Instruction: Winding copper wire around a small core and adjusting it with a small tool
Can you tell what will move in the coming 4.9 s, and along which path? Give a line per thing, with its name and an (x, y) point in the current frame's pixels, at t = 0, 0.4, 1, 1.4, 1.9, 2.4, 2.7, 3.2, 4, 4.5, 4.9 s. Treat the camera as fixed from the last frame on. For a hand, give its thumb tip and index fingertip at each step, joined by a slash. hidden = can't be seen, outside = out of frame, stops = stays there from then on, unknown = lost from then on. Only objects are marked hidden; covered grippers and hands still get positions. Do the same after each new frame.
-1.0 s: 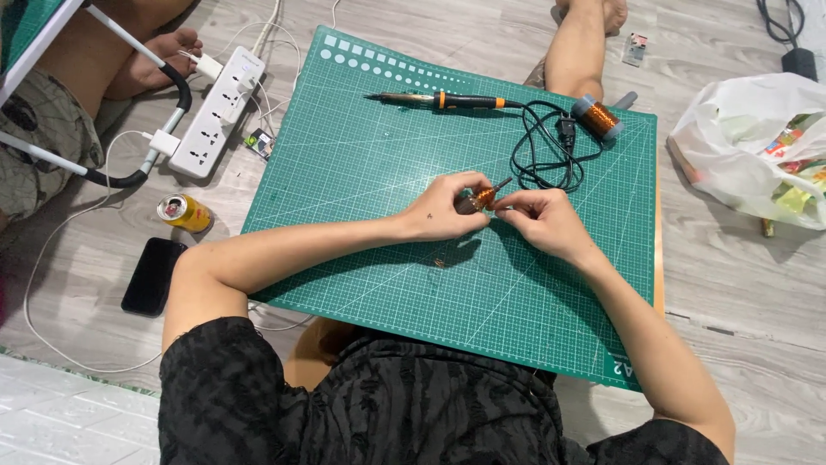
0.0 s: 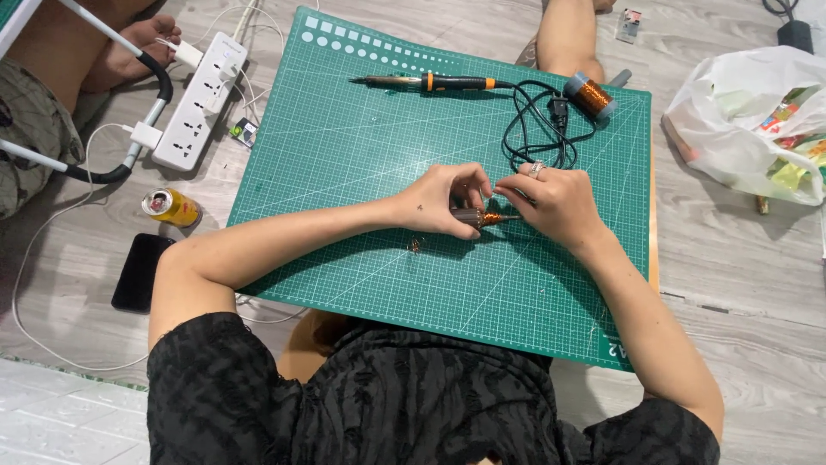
small screwdriver wound with copper wire: (480, 218) (483, 219) (481, 191) (477, 175) (487, 191) (494, 215) (491, 210) (485, 190) (489, 180) (488, 195) (492, 207)
left hand: (477, 233)/(490, 196) (479, 234)/(497, 192) (486, 201)/(492, 180) (483, 185)/(484, 161) (490, 206)/(495, 178) (493, 231)/(499, 203) (490, 227)/(507, 172) (491, 205)/(496, 191) (489, 183)/(494, 167) (488, 217)/(496, 181) (493, 221)/(499, 195)
right hand: (503, 183)/(509, 187) (504, 185)/(511, 192) (506, 190)/(503, 196) (509, 184)/(496, 186) (516, 193)/(505, 186) (511, 186)/(516, 185) (507, 191)/(516, 195) (504, 192)/(509, 195) (517, 189)/(504, 189) (510, 198)/(503, 192) (514, 186)/(517, 189)

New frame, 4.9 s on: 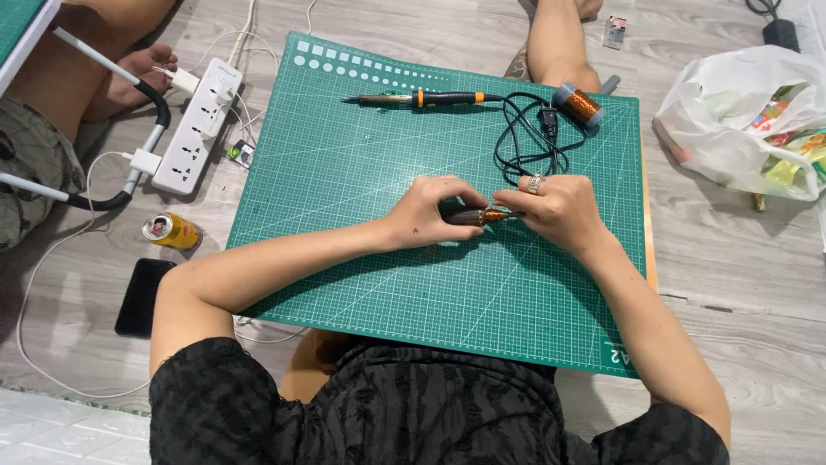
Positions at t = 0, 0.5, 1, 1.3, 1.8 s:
small screwdriver wound with copper wire: (480, 216) (480, 222) (476, 202) (470, 189) (475, 189)
left hand: (482, 230)/(486, 204) (484, 237)/(486, 212) (481, 214)/(483, 193) (480, 200)/(482, 179) (479, 197)/(485, 179)
right hand: (501, 194)/(505, 196) (506, 189)/(507, 195) (498, 200)/(494, 206) (502, 200)/(491, 207) (501, 195)/(495, 198)

